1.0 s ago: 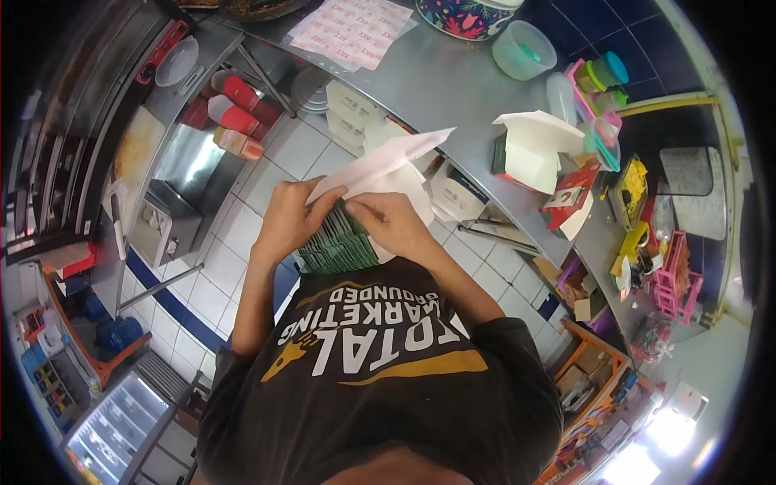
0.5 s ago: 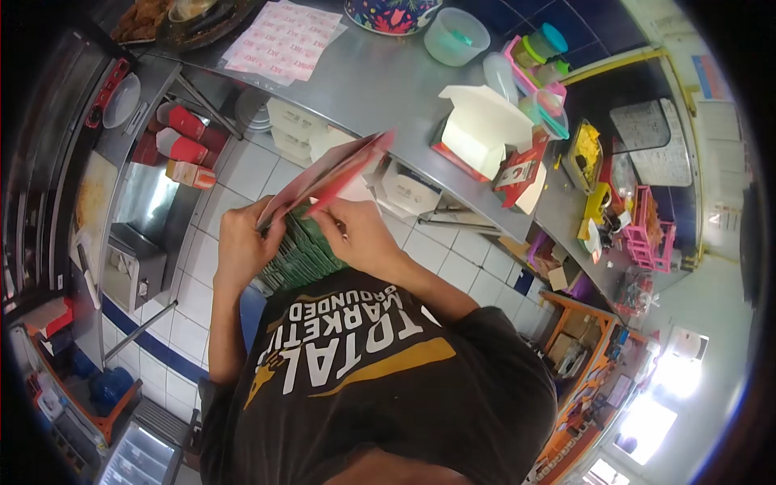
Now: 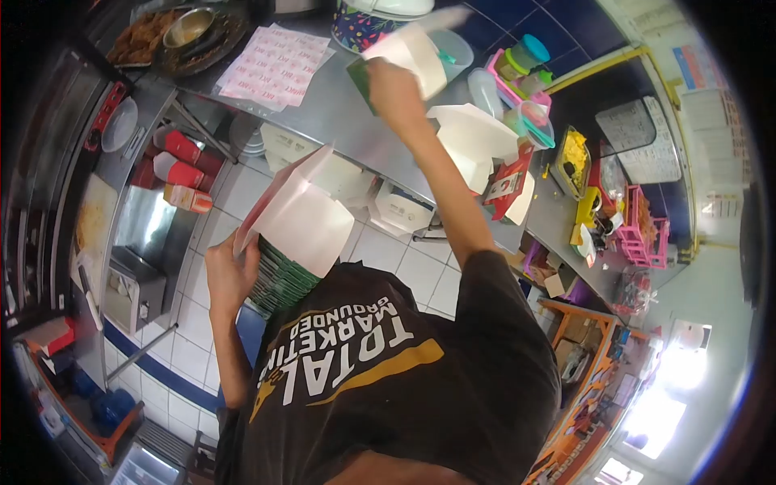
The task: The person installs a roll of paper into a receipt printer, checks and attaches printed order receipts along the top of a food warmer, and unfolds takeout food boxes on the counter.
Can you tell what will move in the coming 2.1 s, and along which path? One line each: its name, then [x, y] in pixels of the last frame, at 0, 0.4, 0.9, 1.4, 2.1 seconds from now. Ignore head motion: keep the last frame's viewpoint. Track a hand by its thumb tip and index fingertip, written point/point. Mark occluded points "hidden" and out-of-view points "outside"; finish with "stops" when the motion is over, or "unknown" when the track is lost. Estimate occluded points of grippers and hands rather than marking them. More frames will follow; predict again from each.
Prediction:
stack of nested takeout boxes: [289, 242] [290, 230] [291, 226] [265, 251] [60, 203]
green and red takeout box: [400, 63] [417, 109] [438, 130] stops
green and red takeout box: hidden hidden [310, 206] [310, 200] [361, 75]
left hand: [252, 240]/[250, 227] [247, 240]/[245, 229] [255, 227]/[252, 220] [242, 227]/[240, 221] [48, 250]/[48, 248]
right hand: [371, 70]/[371, 70] [389, 134]/[390, 134] [336, 188]/[341, 186] [311, 199]/[304, 197] [345, 94]/[359, 84]

